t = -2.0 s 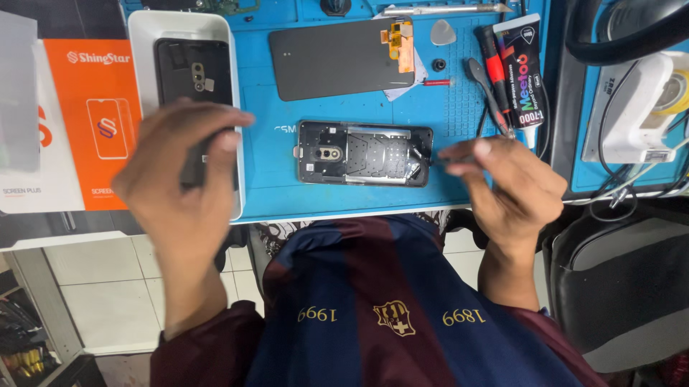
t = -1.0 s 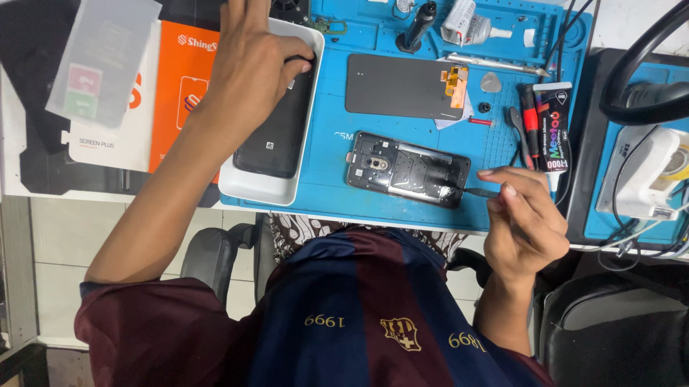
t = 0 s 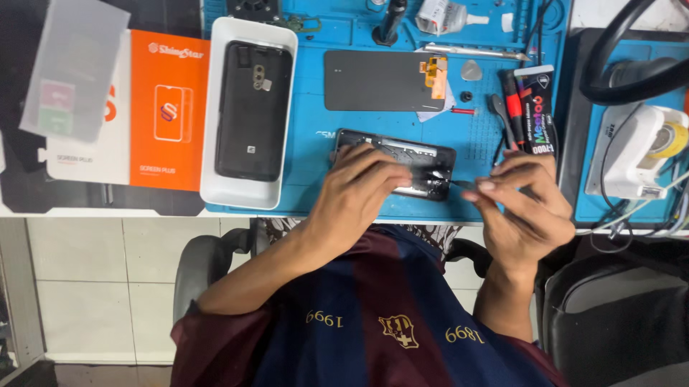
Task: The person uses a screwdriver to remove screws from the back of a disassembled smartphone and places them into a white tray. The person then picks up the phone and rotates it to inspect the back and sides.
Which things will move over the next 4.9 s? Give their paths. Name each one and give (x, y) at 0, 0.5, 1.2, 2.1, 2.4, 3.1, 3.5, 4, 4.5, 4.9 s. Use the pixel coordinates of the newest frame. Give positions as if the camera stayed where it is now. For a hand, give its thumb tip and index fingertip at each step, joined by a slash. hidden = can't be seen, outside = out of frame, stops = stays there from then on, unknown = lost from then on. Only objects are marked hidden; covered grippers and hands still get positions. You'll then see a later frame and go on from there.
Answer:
silver screwdriver with red cap: (469, 186) (483, 184) (526, 194) (528, 207) (516, 195) (472, 193) (469, 208) stops
left hand: (404, 182)/(405, 175) (436, 175)/(437, 169) (450, 179)/(451, 174) (449, 185)/(452, 183) (448, 190)/(459, 165) (370, 152)/(372, 125) (243, 86)/(239, 69) (274, 60)/(275, 48) (263, 64)/(262, 46) (267, 60)/(261, 47)
right hand: (456, 186)/(481, 175) (477, 180)/(492, 173) (540, 208)/(603, 201) (546, 222)/(609, 218) (532, 202)/(577, 185) (480, 189)/(490, 176) (445, 218)/(470, 197) (452, 211)/(476, 208) (475, 197)/(486, 196) (477, 197)/(491, 194)

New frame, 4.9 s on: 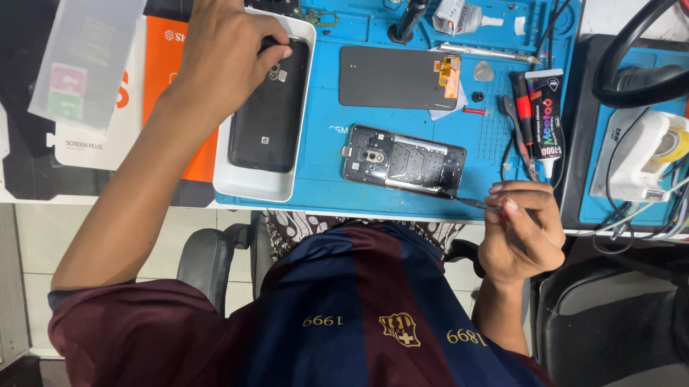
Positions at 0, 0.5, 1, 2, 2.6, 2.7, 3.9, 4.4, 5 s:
silver screwdriver with red cap: (482, 205) (482, 209) (486, 205) (482, 207) (521, 222) (520, 226) (490, 204) (485, 197) (478, 196)
left hand: (282, 53)/(276, 40) (283, 48)/(280, 44) (273, 58)/(265, 50) (281, 61)/(270, 53) (443, 205)/(446, 193) (443, 205)/(444, 192) (435, 191)/(440, 180) (420, 195)/(421, 192) (291, 79)/(291, 69)
right hand: (488, 198)/(504, 195) (484, 203)/(499, 200) (486, 202)/(500, 196) (478, 205)/(491, 208) (534, 230)/(578, 224) (535, 239)/(583, 232) (498, 196)/(524, 190) (490, 187)/(503, 180) (480, 196)/(489, 190)

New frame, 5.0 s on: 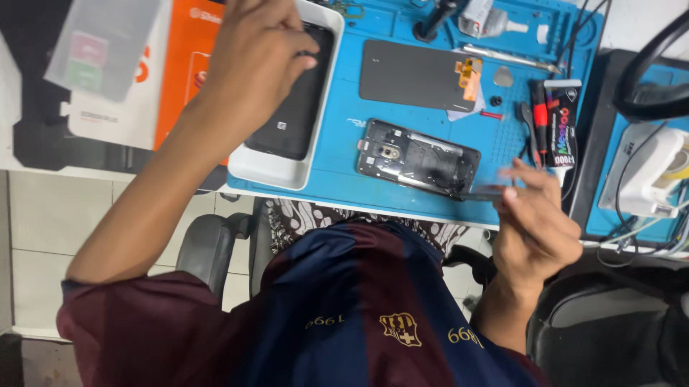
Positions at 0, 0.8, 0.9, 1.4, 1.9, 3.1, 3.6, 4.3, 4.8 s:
silver screwdriver with red cap: (490, 195) (490, 199) (492, 201) (507, 202) (565, 225) (538, 185) (557, 214) (542, 154) (513, 157)
left hand: (308, 64)/(309, 54) (315, 56)/(305, 53) (311, 50)/(306, 46) (426, 189)/(430, 170) (469, 200)/(466, 172) (424, 174)/(421, 156) (450, 189)/(440, 176) (272, 106)/(256, 86) (252, 112)/(253, 68)
right hand: (491, 195)/(501, 189) (498, 190)/(510, 188) (486, 200)/(509, 192) (522, 206)/(545, 196) (596, 234)/(665, 233) (592, 189)/(592, 172) (587, 217)/(651, 210) (535, 150)/(584, 130) (512, 156)/(529, 138)

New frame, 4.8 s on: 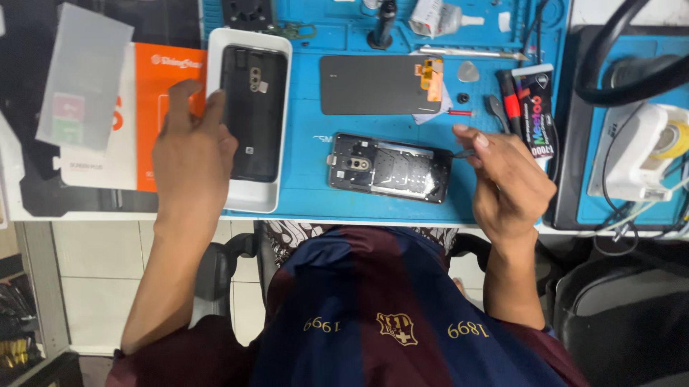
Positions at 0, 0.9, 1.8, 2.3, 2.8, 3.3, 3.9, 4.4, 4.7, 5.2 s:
silver screwdriver with red cap: (472, 153) (473, 153) (477, 148) (480, 149) (477, 161) (484, 147) (530, 178) (532, 168) (501, 143) (479, 131)
black phone back cover: (253, 114) (236, 106) (205, 124) (244, 137) stops
left hand: (225, 139)/(219, 99) (206, 127)/(197, 84) (181, 154)/(183, 127) (261, 86)/(240, 91) (284, 71)/(278, 72) (276, 93)/(268, 89) (441, 170)/(443, 163) (454, 167)/(454, 159) (435, 157)/(449, 125) (360, 126)/(358, 99)
right hand: (475, 150)/(478, 134) (477, 145)/(489, 131) (478, 144)/(499, 130) (494, 139)/(512, 123) (478, 154)/(496, 142) (491, 144)/(507, 119) (541, 191)/(617, 167) (542, 173)/(615, 156) (512, 142)/(538, 120) (478, 126)/(491, 101)

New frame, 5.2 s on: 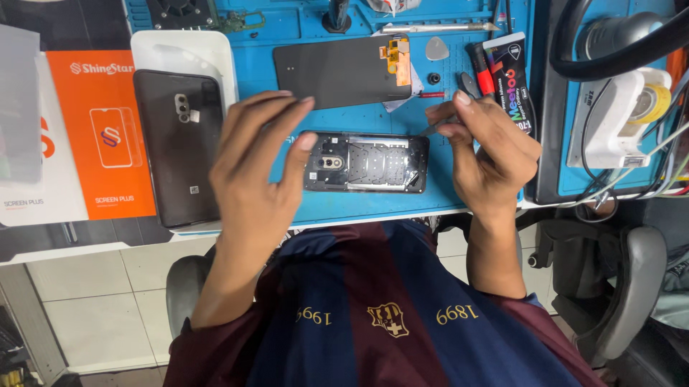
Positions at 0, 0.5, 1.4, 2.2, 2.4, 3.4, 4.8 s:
silver screwdriver with red cap: (446, 123) (428, 142) (437, 124) (449, 124) (447, 122) (433, 128) (469, 140)
black phone back cover: (181, 148) (185, 152) (198, 146) (205, 152) stops
left hand: (314, 133)/(307, 104) (180, 163)/(144, 134) (201, 162)/(175, 134) (228, 112)/(217, 99) (230, 110)/(219, 108) (224, 114)/(216, 91) outside
right hand: (445, 115)/(455, 91) (421, 139)/(427, 121) (429, 127)/(445, 106) (441, 114)/(455, 94) (449, 114)/(458, 95) (432, 115)/(445, 103) (490, 149)/(522, 123)

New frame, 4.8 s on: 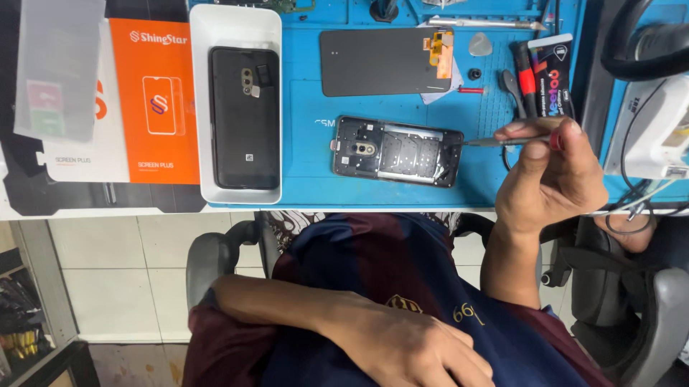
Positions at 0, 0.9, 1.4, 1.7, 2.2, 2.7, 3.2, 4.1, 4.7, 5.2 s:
silver screwdriver with red cap: (510, 141) (531, 158) (496, 113) (502, 111) (511, 110) (511, 110) (511, 110) (511, 110) hidden hidden
opened smartphone with exposed internals: (397, 152) (397, 152) (397, 152) (397, 152) (432, 143) (426, 134) (422, 135) (415, 133) (426, 136) (424, 133)
left hand: outside (437, 367)/(455, 303) (367, 186)/(359, 113) (351, 183)/(358, 110) (389, 197)/(342, 81) (441, 154)/(446, 113) (434, 153)/(434, 117) (430, 149)/(428, 115) (436, 153)/(439, 118) (433, 148)/(438, 114)
right hand: (534, 149)/(575, 123) (547, 160)/(579, 140) (486, 133)/(493, 102) (476, 146)/(481, 110) (459, 153)/(468, 120) (491, 137)/(507, 92) (468, 128)/(468, 95) (460, 132)/(470, 86) (474, 135)/(478, 123) (488, 119)/(472, 111)

